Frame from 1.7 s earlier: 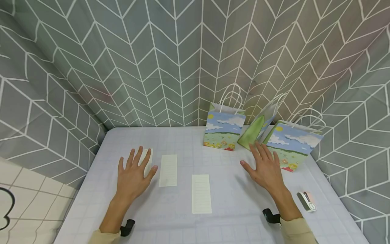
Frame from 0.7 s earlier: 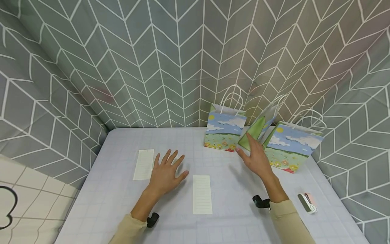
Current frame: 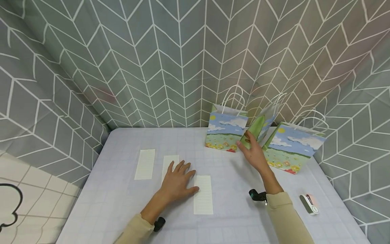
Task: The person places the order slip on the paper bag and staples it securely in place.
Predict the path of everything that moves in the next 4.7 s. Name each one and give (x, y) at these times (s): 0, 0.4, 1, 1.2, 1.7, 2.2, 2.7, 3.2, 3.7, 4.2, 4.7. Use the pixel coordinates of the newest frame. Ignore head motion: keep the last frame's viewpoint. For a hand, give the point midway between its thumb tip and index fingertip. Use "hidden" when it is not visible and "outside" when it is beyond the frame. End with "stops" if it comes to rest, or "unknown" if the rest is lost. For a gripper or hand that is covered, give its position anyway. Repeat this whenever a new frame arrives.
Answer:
landscape-print paper bag: (225, 131) (225, 131) (224, 132) (223, 133) (222, 134) (221, 134) (218, 137) (214, 142) (211, 145) (208, 149) (207, 154)
white order slip: (203, 195) (203, 195) (202, 196) (202, 196) (201, 196) (202, 197) (201, 197) (202, 190) (203, 181) (207, 165) (206, 161)
left hand: (195, 182) (196, 185) (196, 185) (196, 185) (195, 186) (194, 182) (194, 180) (195, 174) (197, 167) (199, 160) (198, 156)
right hand: (242, 136) (241, 135) (240, 134) (238, 134) (235, 136) (235, 137) (232, 140) (228, 143) (225, 146) (221, 149) (220, 152)

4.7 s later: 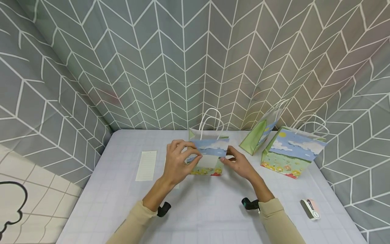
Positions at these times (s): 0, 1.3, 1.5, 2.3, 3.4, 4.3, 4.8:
landscape-print paper bag: (208, 156) (204, 162) stops
left hand: (199, 157) (196, 150) (196, 149) (195, 149) (195, 147) stops
right hand: (221, 155) (217, 161) (217, 161) (217, 161) (213, 149) (210, 147) (210, 146)

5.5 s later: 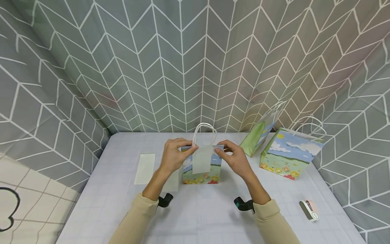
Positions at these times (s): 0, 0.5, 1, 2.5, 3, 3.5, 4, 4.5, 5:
small pink and white stapler: (309, 211) (309, 211) (309, 211) (309, 211) (310, 211) (300, 203) (289, 196) (264, 180) (247, 167)
right hand: (215, 149) (226, 152) (245, 158) unknown

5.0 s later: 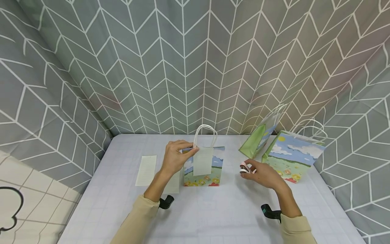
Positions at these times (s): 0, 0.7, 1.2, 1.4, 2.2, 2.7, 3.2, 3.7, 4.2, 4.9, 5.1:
small pink and white stapler: (247, 169) (238, 157) (235, 151) (233, 148) (228, 143) (225, 140) (222, 135) (218, 135) (213, 136) (204, 141) (203, 142)
right hand: (241, 171) (234, 158) (231, 151) (230, 149) (230, 140) (227, 135) (222, 136) (220, 132) (212, 137) (204, 142) (203, 142)

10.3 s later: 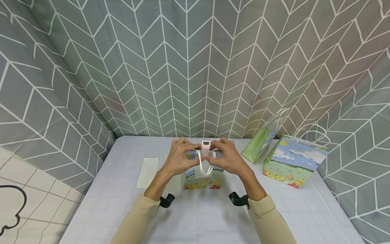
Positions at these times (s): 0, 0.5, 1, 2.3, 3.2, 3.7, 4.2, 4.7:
landscape-print paper bag: (204, 170) (204, 171) (204, 172) (206, 171) (206, 171) (205, 169) (204, 163) (200, 155)
white order slip: (204, 165) (204, 166) (204, 167) (205, 165) (206, 166) (205, 163) (204, 157) (199, 149)
small pink and white stapler: (205, 150) (205, 150) (205, 150) (209, 147) (227, 138) (237, 143) (245, 151) (248, 156)
left hand: (202, 154) (202, 154) (200, 155) (198, 151) (191, 155) (188, 154) (187, 149) (182, 142)
right hand: (205, 156) (205, 157) (204, 156) (208, 153) (224, 145) (235, 149) (243, 156) (246, 162)

